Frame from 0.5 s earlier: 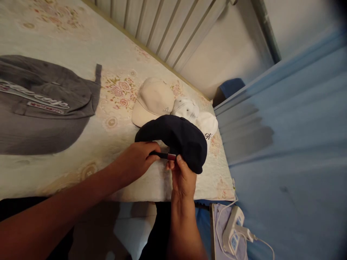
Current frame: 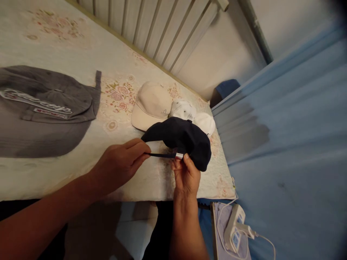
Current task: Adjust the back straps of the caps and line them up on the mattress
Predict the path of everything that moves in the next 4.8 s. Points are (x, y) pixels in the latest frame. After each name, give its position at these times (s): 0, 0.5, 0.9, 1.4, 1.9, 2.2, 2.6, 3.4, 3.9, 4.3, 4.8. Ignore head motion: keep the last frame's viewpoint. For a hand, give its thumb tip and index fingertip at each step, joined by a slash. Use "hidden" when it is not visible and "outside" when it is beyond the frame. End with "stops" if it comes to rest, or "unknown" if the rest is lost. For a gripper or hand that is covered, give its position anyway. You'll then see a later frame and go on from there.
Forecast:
navy baseball cap: (182, 139) (182, 138) (177, 138) (176, 139) (175, 139) (174, 139) (172, 140) (172, 141) (181, 143) (183, 144) (184, 144)
left hand: (147, 155)/(150, 155) (159, 179)/(162, 176) (165, 157)/(163, 155) (166, 154)/(163, 156) (166, 158)/(162, 160) (164, 153)/(164, 156) (167, 156)/(164, 159) (160, 143)/(154, 150) (164, 153)/(159, 156) (166, 162)/(162, 157) (166, 165)/(162, 168)
right hand: (184, 153)/(184, 158) (185, 156)/(189, 155) (174, 157)/(176, 154) (176, 157)/(173, 148) (174, 157)/(166, 153) (172, 159)/(164, 161) (170, 158)/(162, 161) (161, 186)/(154, 190) (167, 163)/(169, 162) (168, 162)/(169, 168) (170, 164)/(169, 172)

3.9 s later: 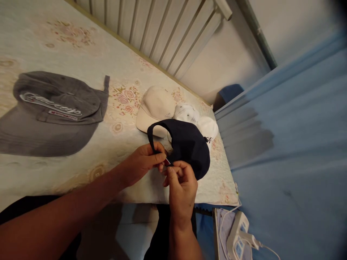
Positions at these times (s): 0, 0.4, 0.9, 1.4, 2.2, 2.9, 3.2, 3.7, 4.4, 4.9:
navy baseball cap: (184, 146) (186, 147) (187, 147) (186, 148) (184, 147) (187, 149) (198, 160) (215, 177) (251, 208) (270, 238)
left hand: (167, 155)/(163, 158) (169, 164)/(165, 160) (169, 167)/(165, 170) (165, 167)/(166, 170) (167, 158)/(167, 158) (174, 166)/(183, 157) (194, 181)/(196, 172) (219, 200)/(217, 186) (258, 228)/(255, 208) (277, 257)/(266, 236)
right hand: (170, 165)/(172, 165) (171, 164)/(171, 171) (173, 167)/(172, 174) (171, 171)/(171, 182) (174, 175)/(169, 185) (177, 175)/(174, 186) (191, 192)/(189, 203) (208, 212)/(205, 223) (245, 241)/(230, 245) outside

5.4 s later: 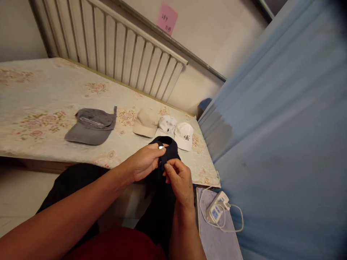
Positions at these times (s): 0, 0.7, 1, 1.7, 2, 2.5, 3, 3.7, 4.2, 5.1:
navy baseball cap: (168, 150) (161, 159) (149, 186) (141, 215) (141, 217) (140, 218) (138, 219) (142, 188) (150, 174) (145, 166)
left hand: (168, 150)/(171, 148) (159, 148)/(164, 160) (158, 156)/(161, 176) (142, 206)/(147, 202) (139, 207)/(146, 199) (143, 202)/(144, 198) (147, 194)/(143, 197) (144, 178)/(143, 178) (148, 169)/(150, 164) (146, 170)/(143, 167)
right hand: (166, 164)/(165, 168) (158, 175)/(151, 165) (151, 180)/(149, 173) (145, 202)/(145, 197) (145, 202)/(146, 197) (148, 196)/(150, 198) (143, 195)/(146, 194) (152, 188)/(151, 190) (118, 209)/(118, 203) (150, 178)/(155, 167)

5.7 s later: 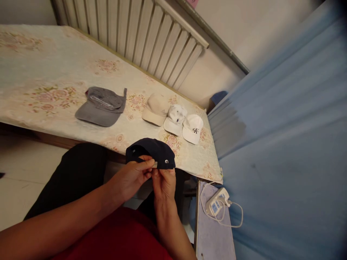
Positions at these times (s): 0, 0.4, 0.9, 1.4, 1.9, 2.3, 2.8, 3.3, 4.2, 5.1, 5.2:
navy baseball cap: (153, 153) (154, 142) (155, 134) (150, 135) (146, 138) (147, 139) (146, 140) (147, 141) (146, 142) stops
left hand: (155, 163)/(152, 162) (157, 149)/(154, 149) (152, 139)/(151, 137) (146, 138)/(146, 139) (145, 151)/(144, 151) (145, 143)/(144, 139) (147, 144)/(146, 144) (143, 142)/(140, 146) (141, 143)/(137, 147) (135, 148)/(137, 148) (135, 149)/(138, 148)
right hand: (156, 164)/(157, 160) (161, 151)/(164, 147) (158, 138)/(162, 134) (153, 138)/(155, 134) (151, 140)/(153, 136) (151, 139)/(151, 138) (147, 145)/(147, 140) (145, 146)/(147, 141) stops

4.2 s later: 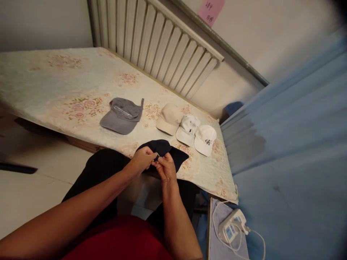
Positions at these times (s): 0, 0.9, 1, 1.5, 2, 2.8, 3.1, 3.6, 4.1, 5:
navy baseball cap: (162, 152) (160, 153) (160, 152) (160, 152) (159, 152) (161, 145) (160, 147) (169, 149) (173, 150) (177, 150)
left hand: (157, 153)/(153, 156) (151, 157)/(152, 158) (150, 158)/(153, 158) (152, 159)/(154, 158) (150, 158)/(153, 157) (162, 151)/(164, 151) (167, 145)/(167, 141) (170, 152)/(172, 144) (152, 137)/(160, 131) (155, 137)/(162, 130)
right hand: (158, 158)/(160, 151) (158, 157)/(160, 151) (158, 157)/(160, 151) (156, 157)/(160, 152) (157, 152)/(157, 156) (170, 145)/(173, 144) (175, 149)/(174, 149) (186, 154)/(180, 149) (197, 157)/(196, 152) (199, 158)/(198, 153)

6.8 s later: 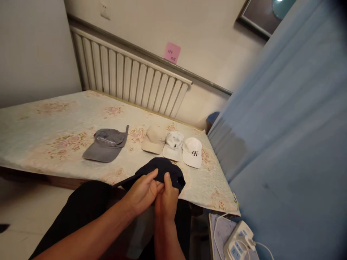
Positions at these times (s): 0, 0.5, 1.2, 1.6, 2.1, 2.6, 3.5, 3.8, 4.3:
navy baseball cap: (160, 173) (149, 166) (150, 166) (149, 167) (153, 172) (152, 183) (160, 201) (161, 204) (163, 210)
left hand: (159, 171)/(163, 172) (137, 160)/(146, 153) (138, 161)/(145, 153) (149, 176)/(155, 165) (118, 157)/(144, 154) (141, 169)/(149, 167) (152, 178)/(160, 177) (155, 179)/(166, 183) (159, 182)/(169, 188)
right hand: (166, 173)/(163, 171) (170, 170)/(169, 164) (169, 171)/(164, 165) (165, 172)/(158, 167) (174, 175)/(168, 168) (171, 177)/(166, 172) (176, 191)/(171, 189) (177, 197)/(173, 195) (182, 202)/(176, 199)

